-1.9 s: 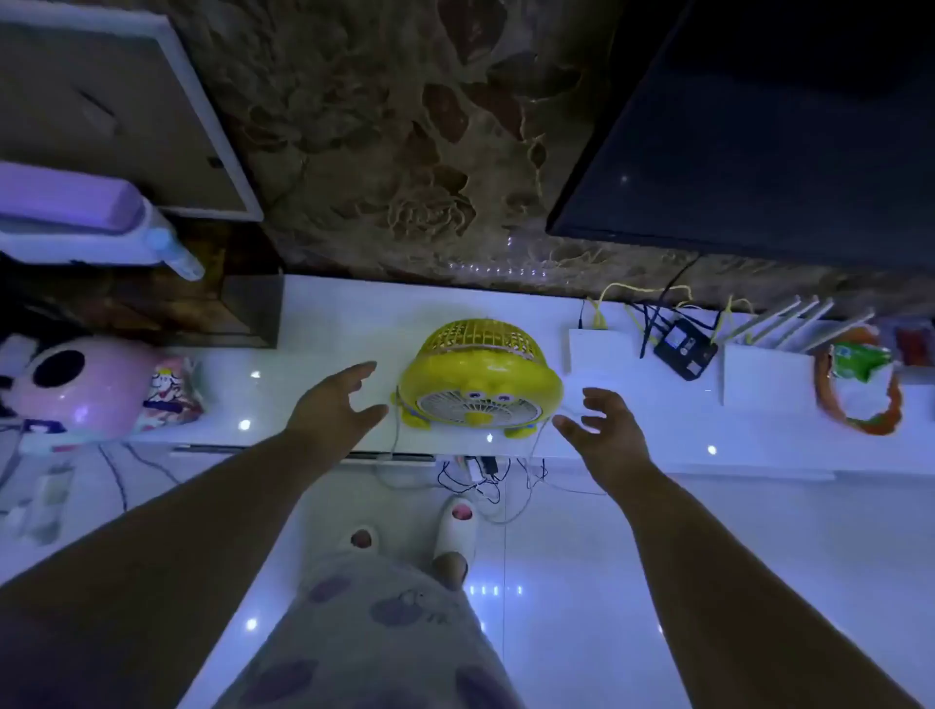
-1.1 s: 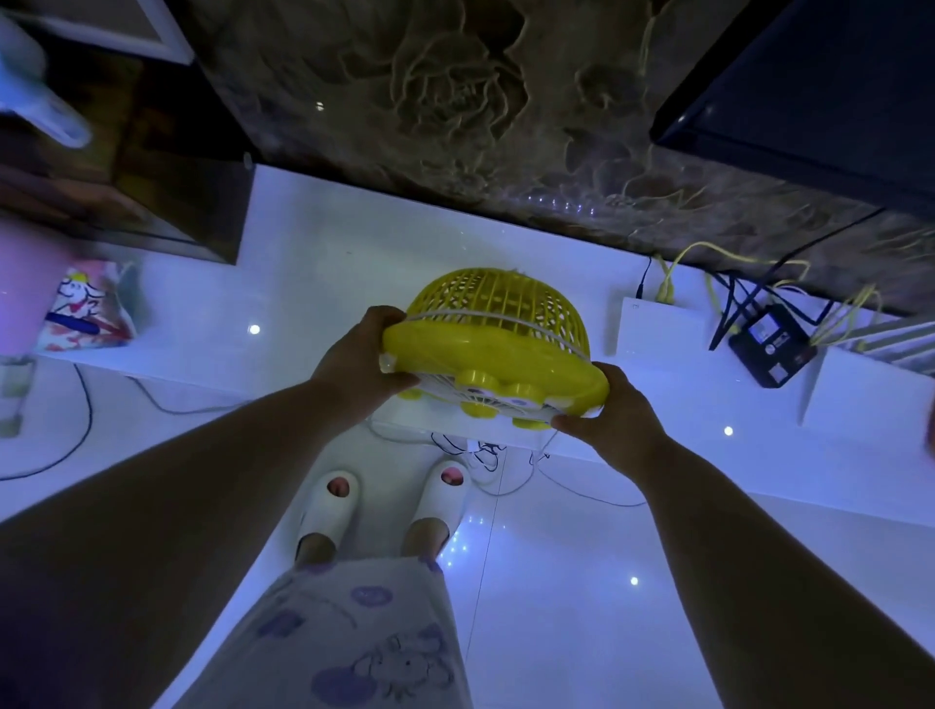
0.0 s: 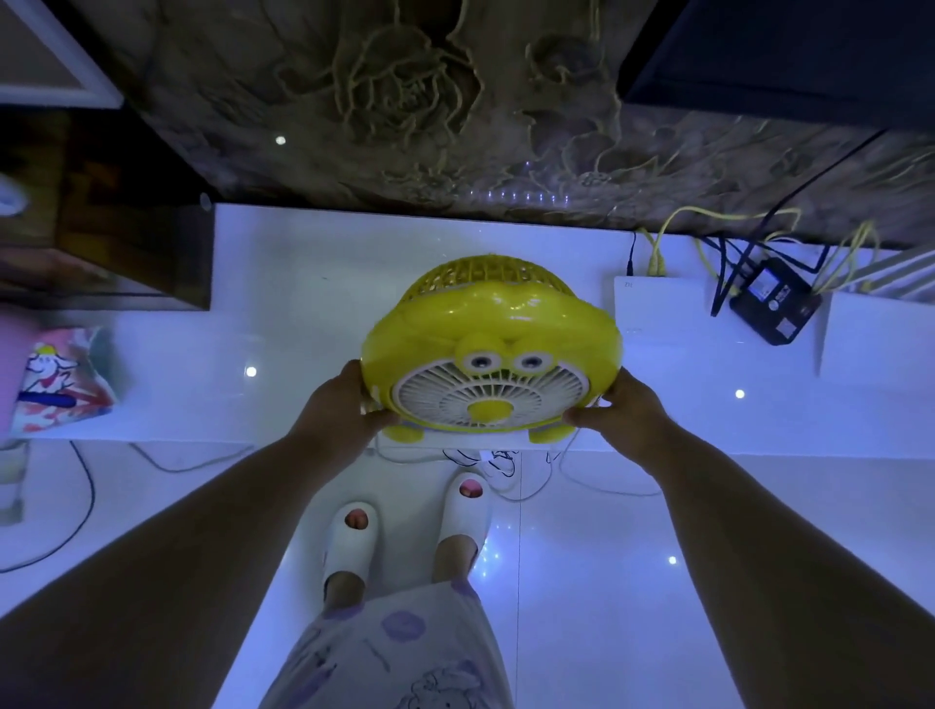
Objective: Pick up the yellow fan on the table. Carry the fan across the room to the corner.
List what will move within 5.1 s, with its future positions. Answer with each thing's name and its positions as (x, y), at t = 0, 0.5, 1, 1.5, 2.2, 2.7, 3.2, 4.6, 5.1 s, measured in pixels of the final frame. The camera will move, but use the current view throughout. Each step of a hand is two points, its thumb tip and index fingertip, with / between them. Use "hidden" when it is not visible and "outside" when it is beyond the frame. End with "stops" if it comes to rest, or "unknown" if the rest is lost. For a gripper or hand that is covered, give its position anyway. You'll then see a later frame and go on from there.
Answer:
yellow cartoon desk fan: (489, 355) (422, 337) hidden hidden hidden hidden hidden hidden hidden
white fan power cord with plug: (577, 479) (582, 545) hidden hidden hidden hidden hidden hidden hidden
left hand: (402, 415)/(374, 377) (294, 419)/(263, 367) unknown
right hand: (564, 415)/(578, 376) (534, 430)/(545, 377) unknown

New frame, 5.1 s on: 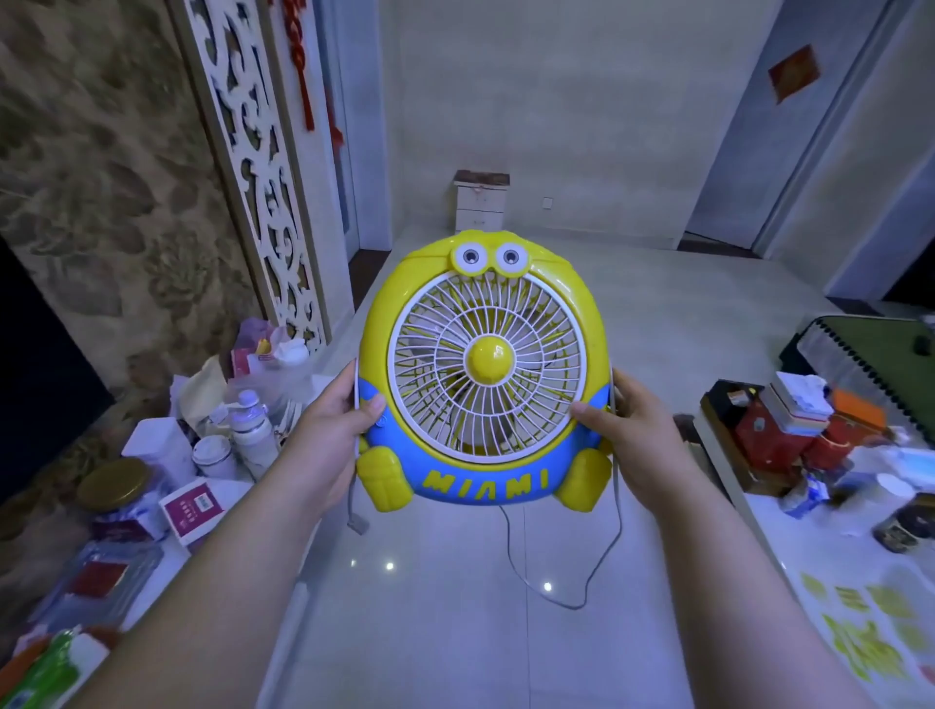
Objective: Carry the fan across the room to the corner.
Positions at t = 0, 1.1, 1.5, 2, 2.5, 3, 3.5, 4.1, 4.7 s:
yellow cartoon desk fan: (486, 365) (491, 235) (475, 210) (500, 183) (536, 166) (527, 166) (500, 146) (483, 144) (503, 131)
white fan power cord with plug: (587, 592) (534, 345) (503, 306) (527, 269) (568, 234) (555, 230) (518, 203) (496, 194) (523, 174)
left hand: (390, 397)/(398, 353) (436, 245)/(440, 224) (422, 220)/(430, 200) (454, 193)/(460, 173) (498, 173)/(500, 156) (489, 173)/(490, 159) (465, 153)/(468, 142) (453, 145)/(455, 139) (477, 135)/(479, 129)
right hand: (571, 405)/(573, 367) (539, 264)/(548, 240) (517, 235)/(525, 218) (538, 206)/(543, 191) (571, 187)/(574, 172) (559, 183)/(561, 172) (528, 161)/(533, 151) (509, 159)/(514, 150) (527, 143)/(530, 135)

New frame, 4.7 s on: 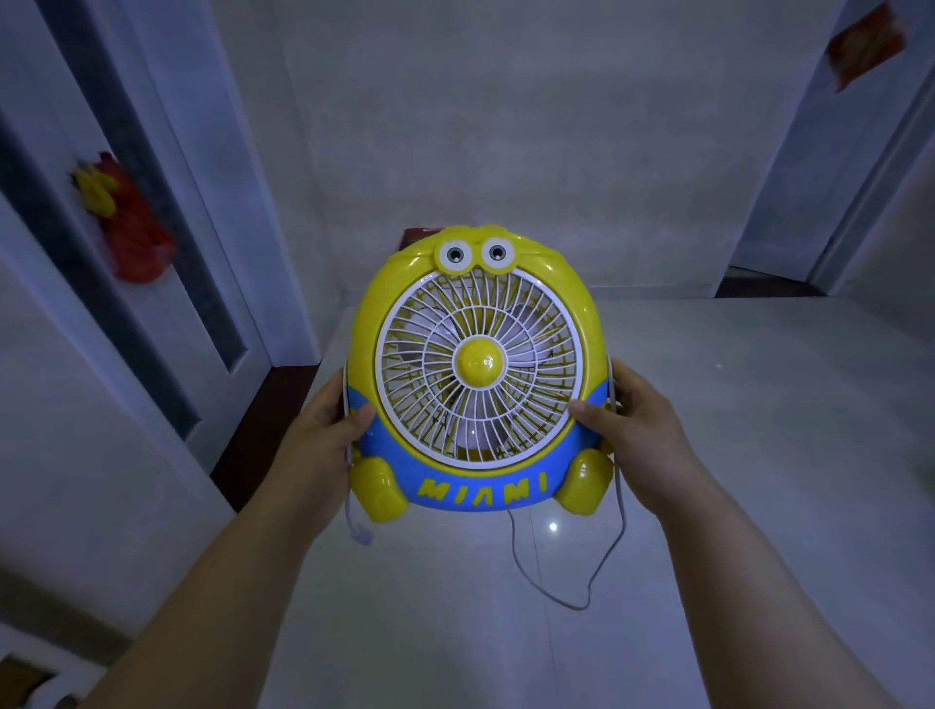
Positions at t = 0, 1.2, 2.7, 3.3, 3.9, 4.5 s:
yellow cartoon desk fan: (478, 365) (453, 243) (479, 170) (462, 164) (453, 159) (475, 136)
white fan power cord with plug: (589, 594) (506, 346) (519, 226) (492, 204) (474, 192) (502, 164)
left hand: (379, 406)/(385, 365) (391, 261)/(397, 244) (448, 183)/(446, 171) (434, 174)/(435, 164) (429, 165)/(429, 158) (458, 136)/(451, 140)
right hand: (571, 401)/(575, 359) (505, 259)/(510, 239) (514, 180)/(514, 170) (491, 172)/(493, 164) (478, 167)/(480, 159) (497, 143)/(498, 134)

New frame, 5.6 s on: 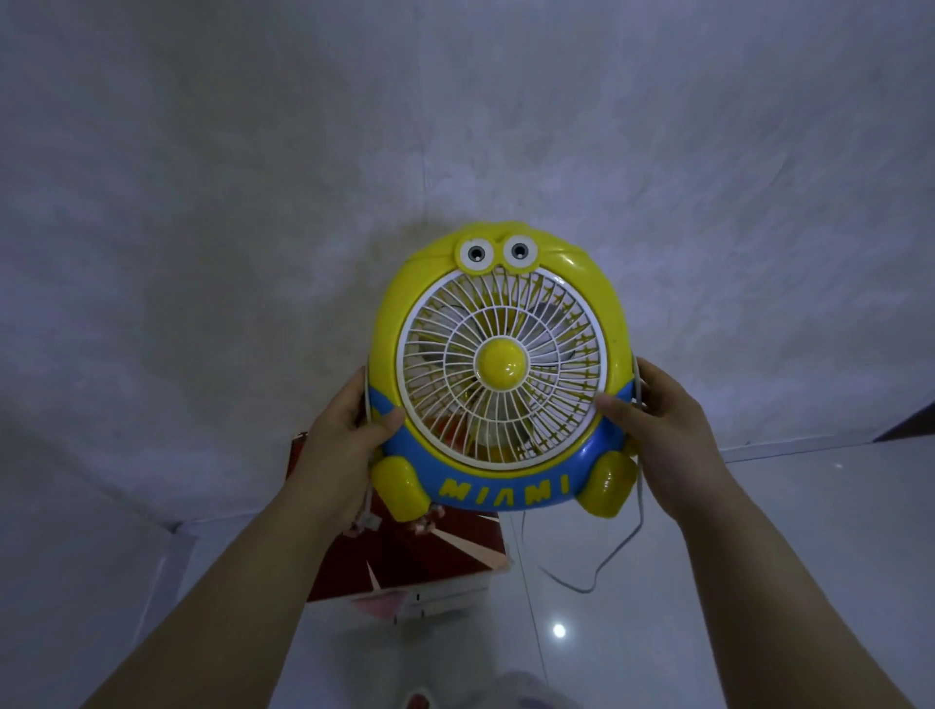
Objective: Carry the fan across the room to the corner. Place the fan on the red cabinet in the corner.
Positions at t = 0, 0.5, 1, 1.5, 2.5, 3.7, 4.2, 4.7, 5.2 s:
yellow cartoon desk fan: (501, 367) (514, 318) (489, 333) (440, 371) (384, 439) (370, 459) (360, 447) (383, 437) (389, 437)
white fan power cord with plug: (596, 576) (595, 449) (581, 378) (534, 406) (392, 379) (420, 422) (414, 414) (431, 405) (418, 406)
left hand: (406, 407)/(399, 357) (451, 341)/(432, 311) (437, 351)/(414, 327) (392, 404)/(375, 363) (341, 466)/(315, 446) (297, 496)/(297, 476) (292, 437)/(306, 432) (322, 445)/(306, 435) (389, 430)/(382, 429)
right hand: (596, 399)/(601, 359) (586, 346)/(591, 321) (547, 358)/(546, 342) (500, 393)/(501, 367) (437, 461)/(438, 433) (444, 460)/(432, 452) (426, 431)/(411, 424) (437, 418)/(441, 412) (423, 416)/(405, 408)

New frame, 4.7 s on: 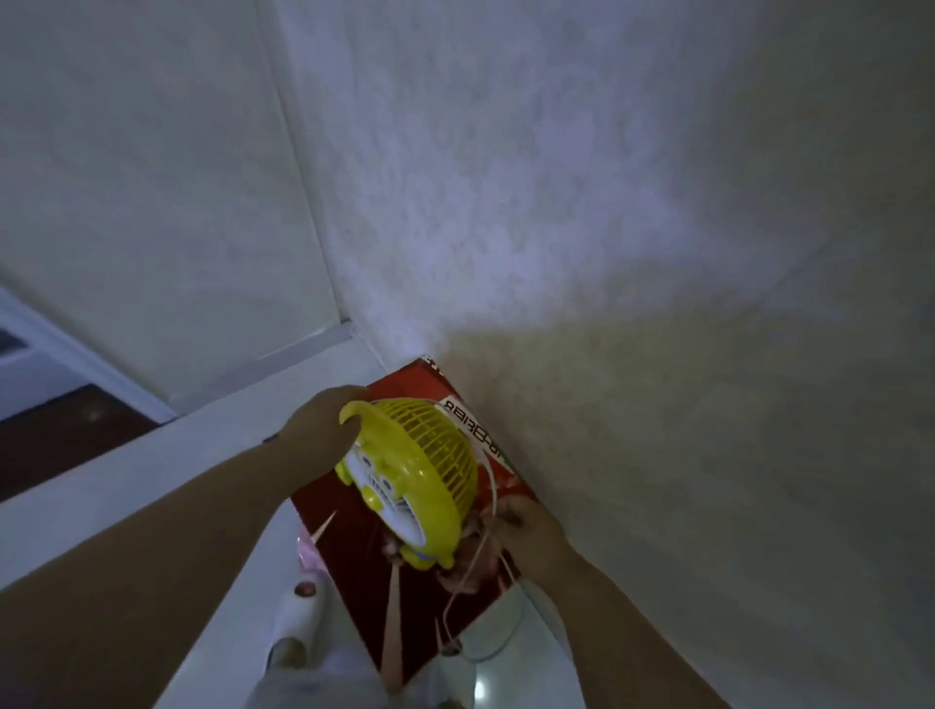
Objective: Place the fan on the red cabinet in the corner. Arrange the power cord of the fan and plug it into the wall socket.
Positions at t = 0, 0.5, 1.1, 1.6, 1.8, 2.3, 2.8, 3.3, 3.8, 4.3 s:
yellow cartoon desk fan: (409, 475) (403, 488) (396, 492) (408, 499) (409, 496) (408, 501) (403, 515) (388, 524) stops
white fan power cord with plug: (492, 504) (466, 496) (463, 547) (483, 536) (487, 544) (504, 558) (507, 556) (497, 558) (466, 511) (476, 507)
left hand: (355, 415)/(365, 388) (406, 484)/(416, 468) (461, 579)/(460, 557) (482, 566)/(476, 543) (486, 570)/(479, 549) (503, 576)/(496, 552) (506, 574)/(502, 552) (502, 566)/(500, 554) (473, 540)/(474, 520) (484, 556)/(485, 536)
right hand: (482, 523)/(487, 528) (460, 510)/(448, 484) (462, 526)/(460, 534) (385, 472)/(389, 448) (375, 481)/(392, 434) (380, 490)/(397, 429) (391, 508)/(388, 441) (361, 525)/(358, 458) (463, 435)/(464, 462) (446, 411)/(433, 427)

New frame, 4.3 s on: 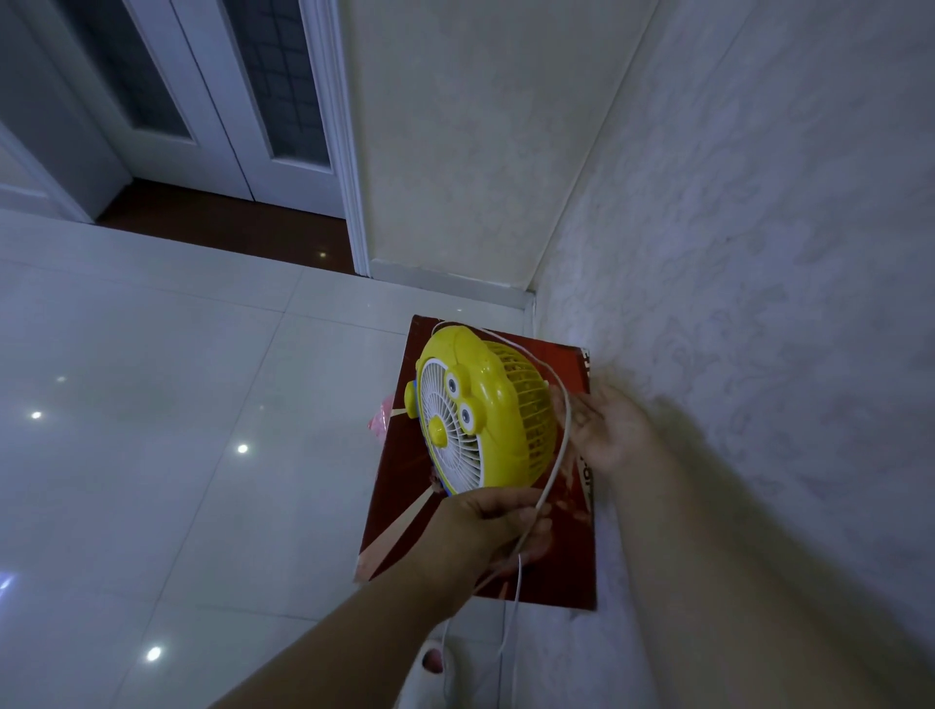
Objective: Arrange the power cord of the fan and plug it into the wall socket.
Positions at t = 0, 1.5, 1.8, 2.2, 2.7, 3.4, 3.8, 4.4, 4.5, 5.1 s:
white fan power cord with plug: (552, 479) (356, 358) (340, 338) (301, 347) (223, 361) (199, 409) (244, 541) outside outside hidden
left hand: (531, 518)/(545, 503) (381, 394)/(399, 360) (346, 351)/(391, 347) (298, 336)/(314, 326) (145, 351)/(157, 337) (112, 415)/(123, 394) (192, 478)/(211, 464) outside outside unknown
right hand: (590, 379)/(562, 389) (437, 358)/(428, 343) (416, 347)/(407, 332) (374, 322)/(355, 296) (578, 314)/(543, 284) (595, 408)/(577, 377) (630, 476)/(604, 431) outside unknown

